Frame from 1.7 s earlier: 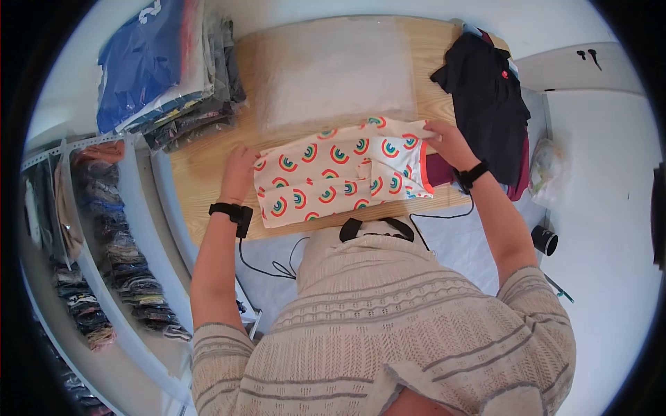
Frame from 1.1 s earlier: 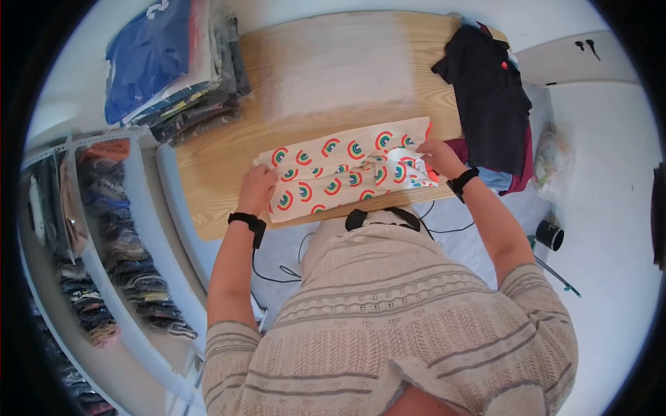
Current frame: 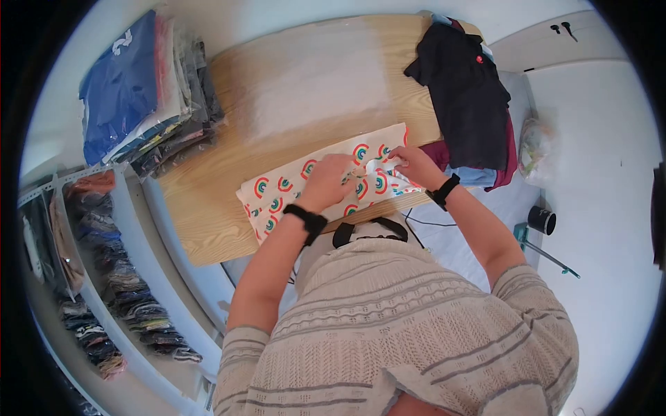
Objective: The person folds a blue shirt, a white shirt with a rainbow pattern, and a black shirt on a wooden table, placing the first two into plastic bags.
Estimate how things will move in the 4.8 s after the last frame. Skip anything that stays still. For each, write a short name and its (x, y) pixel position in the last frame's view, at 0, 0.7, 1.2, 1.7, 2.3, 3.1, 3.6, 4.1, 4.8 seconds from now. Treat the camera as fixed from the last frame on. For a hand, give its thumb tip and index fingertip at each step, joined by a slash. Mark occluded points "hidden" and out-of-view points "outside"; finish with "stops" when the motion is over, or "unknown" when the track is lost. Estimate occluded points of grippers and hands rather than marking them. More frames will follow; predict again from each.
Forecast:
white rainbow-pattern shirt: (331, 184) (339, 179) (336, 179) (336, 179) (331, 183) (319, 192) (315, 192) (350, 185) (362, 175)
left hand: (353, 181)/(353, 160) (364, 159)/(357, 160) (357, 157)/(353, 161) (352, 155)/(345, 145) (286, 193)/(275, 176) (259, 217)/(260, 214) (248, 233)/(249, 223) (325, 197)/(323, 178) (338, 193)/(343, 183)
right hand: (397, 168)/(392, 158) (404, 136)/(399, 132) (398, 128)/(397, 124) (395, 128)/(398, 127) (355, 190)/(353, 168) (327, 202)/(323, 179) (316, 226)/(309, 205) (389, 188)/(385, 180) (396, 185)/(405, 182)

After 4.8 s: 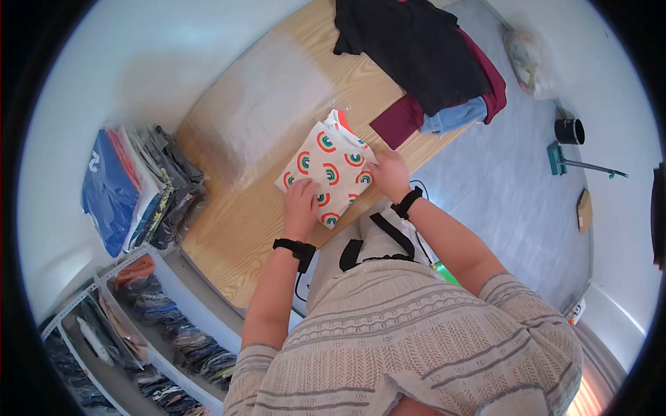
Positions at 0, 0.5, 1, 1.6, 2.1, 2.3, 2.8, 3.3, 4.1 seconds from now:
white rainbow-pattern shirt: (329, 168) (333, 170) (328, 173) (329, 163) (331, 159) (329, 169) (330, 196) (317, 182) (317, 198)
left hand: (315, 196)/(316, 184) (305, 183)/(290, 166) (328, 193)/(328, 178) (332, 203)/(323, 176) (338, 208)/(329, 179) (338, 225)/(329, 192) (324, 238)/(329, 221) (297, 203)/(298, 201) (285, 205)/(290, 206)
right hand: (368, 162)/(376, 155) (370, 156)/(378, 148) (330, 129)/(328, 122) (340, 119)/(337, 103) (331, 172)/(328, 147) (349, 204)/(338, 176) (372, 209)/(355, 203) (329, 167)/(323, 156) (333, 196)/(334, 180)

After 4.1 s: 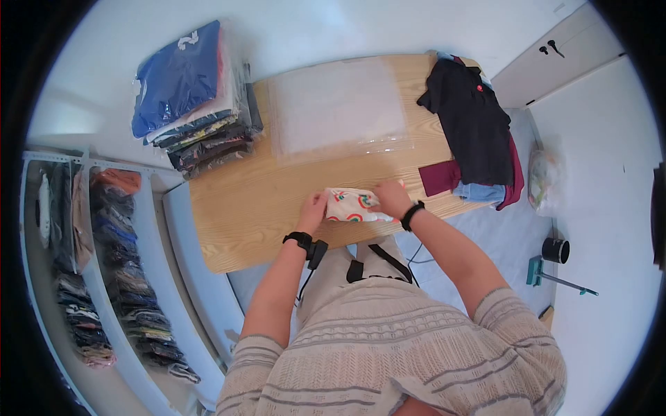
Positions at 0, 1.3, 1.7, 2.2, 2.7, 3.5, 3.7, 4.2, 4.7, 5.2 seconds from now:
white rainbow-pattern shirt: (356, 205) (448, 212) (444, 216) (422, 219) (378, 225) (378, 190) (375, 181) (374, 174) (365, 174) (361, 173)
clear plastic bag: hidden (345, 190) (344, 195) (344, 192) (340, 192) (346, 192) (343, 190) (355, 186) stops
left hand: (325, 196)/(327, 200) (351, 226)/(350, 207) (338, 237)/(346, 220) (333, 229)/(339, 211) (333, 209)/(340, 190) (347, 222)/(361, 198) (357, 224)/(369, 201) (363, 225)/(372, 204) (355, 226)/(362, 204) (346, 232)/(355, 217)
right hand: (370, 209)/(377, 197) (442, 221)/(446, 220) (439, 222)/(442, 220) (420, 230)/(423, 221) (388, 243)/(391, 228) (378, 205)/(384, 195) (377, 193)/(385, 186) (378, 171)/(386, 171) (379, 182)/(391, 174) (353, 204)/(345, 188)

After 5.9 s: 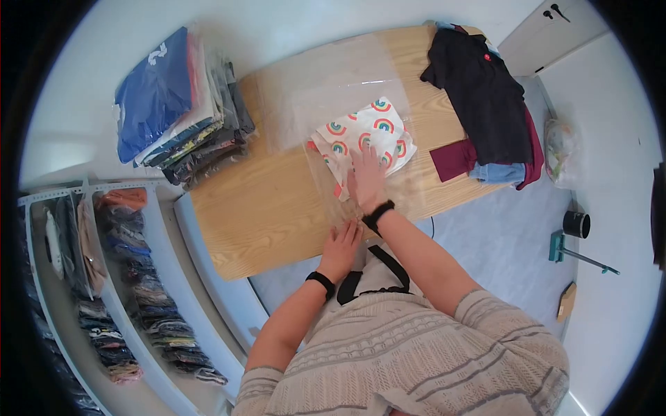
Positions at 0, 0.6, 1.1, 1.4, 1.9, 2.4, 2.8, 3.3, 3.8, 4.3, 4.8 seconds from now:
white rainbow-pattern shirt: (362, 144) (358, 119) (344, 125) (344, 125) (344, 133) (347, 162) (350, 161) (351, 166) stops
clear plastic bag: (364, 166) (359, 149) (353, 151) (352, 165) (351, 168) (351, 190) (353, 192) (356, 190) (354, 186) (353, 171) (351, 168)
left hand: (353, 247)/(358, 227) (355, 248)/(359, 228) (355, 247)/(359, 229) (349, 257)/(352, 245) (304, 211)/(303, 205) (293, 228)/(297, 210) (295, 228)/(305, 208) (306, 225)/(314, 213) (312, 231)/(317, 222) (303, 201)/(308, 206) (304, 199)/(305, 205)
right hand: (350, 174)/(352, 149) (332, 168)/(332, 145) (338, 192)/(339, 165) (393, 238)/(391, 223) (406, 176)/(413, 171) (423, 215)/(419, 193) (409, 224)/(400, 210) (419, 205)/(412, 201) (415, 210)/(405, 201) (409, 179)/(409, 187) (409, 178)/(411, 181)

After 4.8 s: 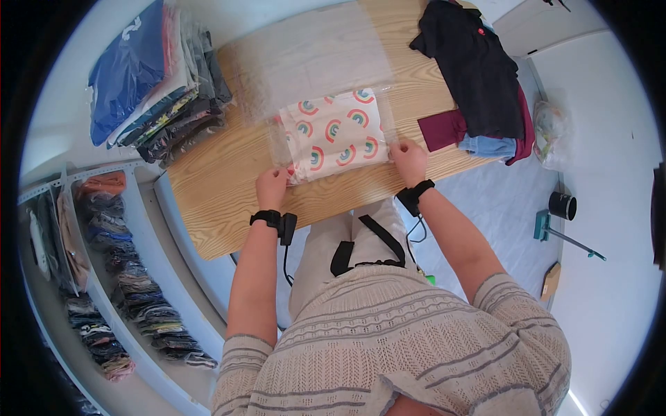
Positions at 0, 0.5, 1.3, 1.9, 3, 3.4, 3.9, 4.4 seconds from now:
white rainbow-pattern shirt: (333, 133) (331, 133) (325, 127) (328, 127) (326, 124) (326, 125) (323, 131) (312, 182)
clear plastic bag: (334, 135) (333, 135) (328, 131) (330, 131) (327, 128) (327, 128) (325, 132) (314, 181)
left hand: (284, 169)/(285, 176) (297, 154)/(287, 139) (319, 144)/(311, 117) (324, 138)/(319, 113) (319, 132)/(317, 108) (306, 177)/(308, 158) (290, 177)/(294, 169) (253, 167)/(255, 163)
right hand: (395, 146)/(398, 149) (332, 147)/(330, 126) (332, 131)/(329, 110) (338, 132)/(331, 112) (337, 128)/(331, 109) (338, 128)/(334, 108) (387, 155)/(376, 140) (357, 130)/(355, 131)

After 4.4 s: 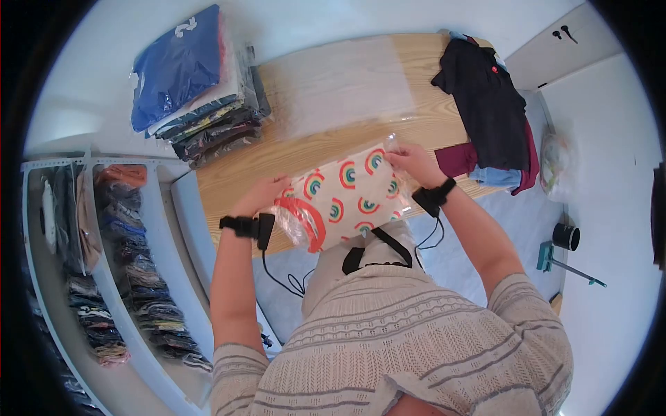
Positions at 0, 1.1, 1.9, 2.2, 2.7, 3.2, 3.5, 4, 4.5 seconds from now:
white rainbow-pattern shirt: (341, 198) (335, 186) (170, 63) (173, 54) stops
clear plastic bag: (342, 198) (335, 186) (171, 63) (173, 54) stops
black shirt: (486, 102) (486, 102) (486, 102) (486, 102) (486, 102) (486, 102) (486, 102) (483, 102) (493, 90)
left hand: (289, 178)/(290, 175) (298, 218)/(287, 206) (112, 131)/(96, 119) (159, 106)/(145, 88) (232, 147)/(221, 120) (285, 173)/(282, 153) (315, 213)/(313, 212) (336, 228)/(334, 224) (369, 200)/(366, 193)
right hand: (386, 155)/(383, 156) (381, 192)/(377, 188) (215, 32)/(216, 27) (219, 56)/(229, 39) (309, 78)/(306, 76) (478, 178)/(474, 175) (498, 175)/(493, 170) (473, 141)/(481, 137) (542, 105)/(538, 105)

